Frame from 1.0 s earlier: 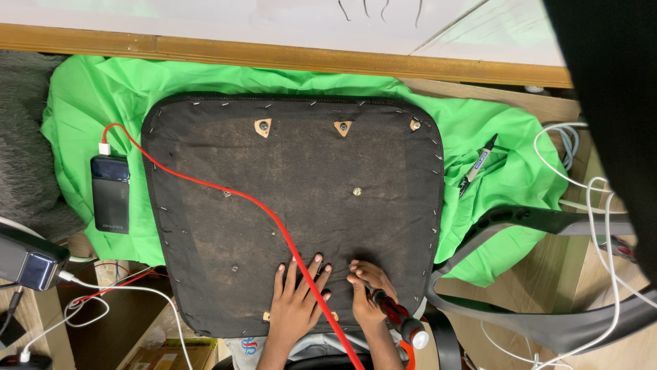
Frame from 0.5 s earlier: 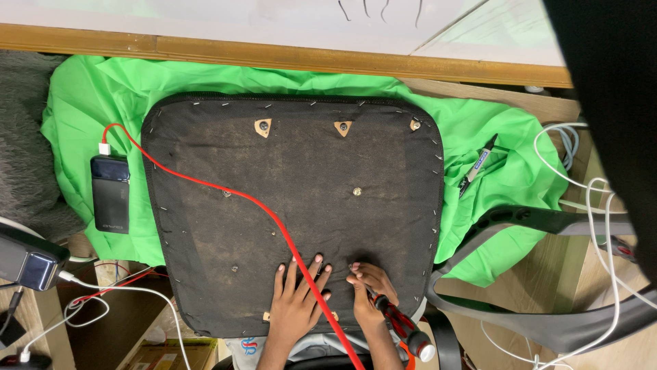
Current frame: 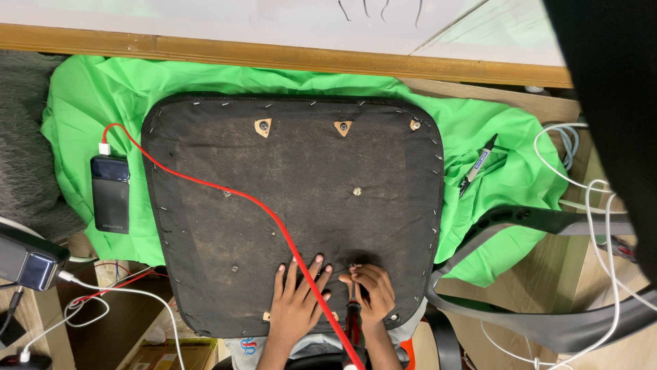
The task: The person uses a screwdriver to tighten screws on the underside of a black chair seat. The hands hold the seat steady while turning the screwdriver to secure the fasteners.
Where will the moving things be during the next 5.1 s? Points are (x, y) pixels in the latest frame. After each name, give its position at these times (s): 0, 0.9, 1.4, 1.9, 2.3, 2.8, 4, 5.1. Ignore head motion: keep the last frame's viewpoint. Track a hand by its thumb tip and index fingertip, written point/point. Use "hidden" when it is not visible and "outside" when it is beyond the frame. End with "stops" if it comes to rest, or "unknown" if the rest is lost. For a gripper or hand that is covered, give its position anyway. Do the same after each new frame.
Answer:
red and black screwdriver: (353, 327) (398, 332) (397, 330) (398, 327) (371, 322) (363, 311) (452, 283) (424, 292)
left hand: (329, 293)/(328, 268) (329, 294)/(328, 268) (327, 295)/(327, 271) (325, 294)/(324, 272) (325, 294)/(325, 272) (325, 294)/(324, 273) (306, 293)/(307, 288) (284, 282)/(281, 276)
right hand: (342, 272)/(355, 273) (358, 276)/(359, 277) (359, 274)/(362, 278) (359, 273)/(360, 278) (348, 273)/(353, 273) (343, 275)/(351, 272) (388, 274)/(398, 271) (362, 273)/(370, 270)

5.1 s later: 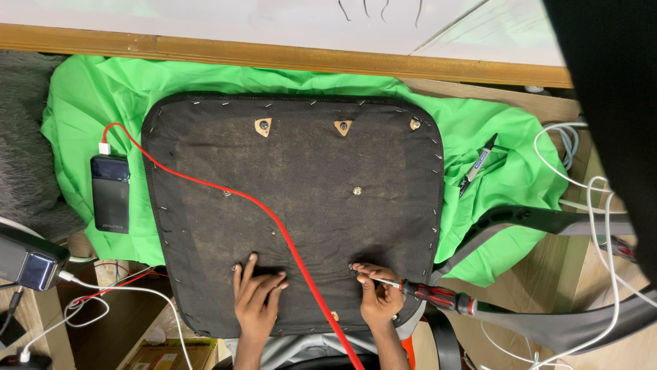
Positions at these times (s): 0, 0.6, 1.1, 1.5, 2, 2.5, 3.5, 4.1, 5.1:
red and black screwdriver: (423, 293) (412, 299) (377, 347) (330, 339) (371, 317) (376, 290) (277, 345) (253, 341) (209, 333)
left hand: (283, 282)/(281, 276) (285, 287)/(279, 281) (290, 287)/(284, 277) (302, 285)/(297, 273) (316, 293)/(313, 291) (317, 295)/(311, 299) (304, 306)/(300, 309) (274, 302)/(273, 301) (225, 277)/(228, 273)
right hand: (362, 273)/(369, 271) (357, 274)/(363, 273) (344, 290)/(340, 296) (313, 297)/(316, 299) (324, 294)/(330, 295) (326, 293)/(333, 291) (307, 303)/(306, 293) (304, 289)/(307, 269) (304, 288)/(305, 270)

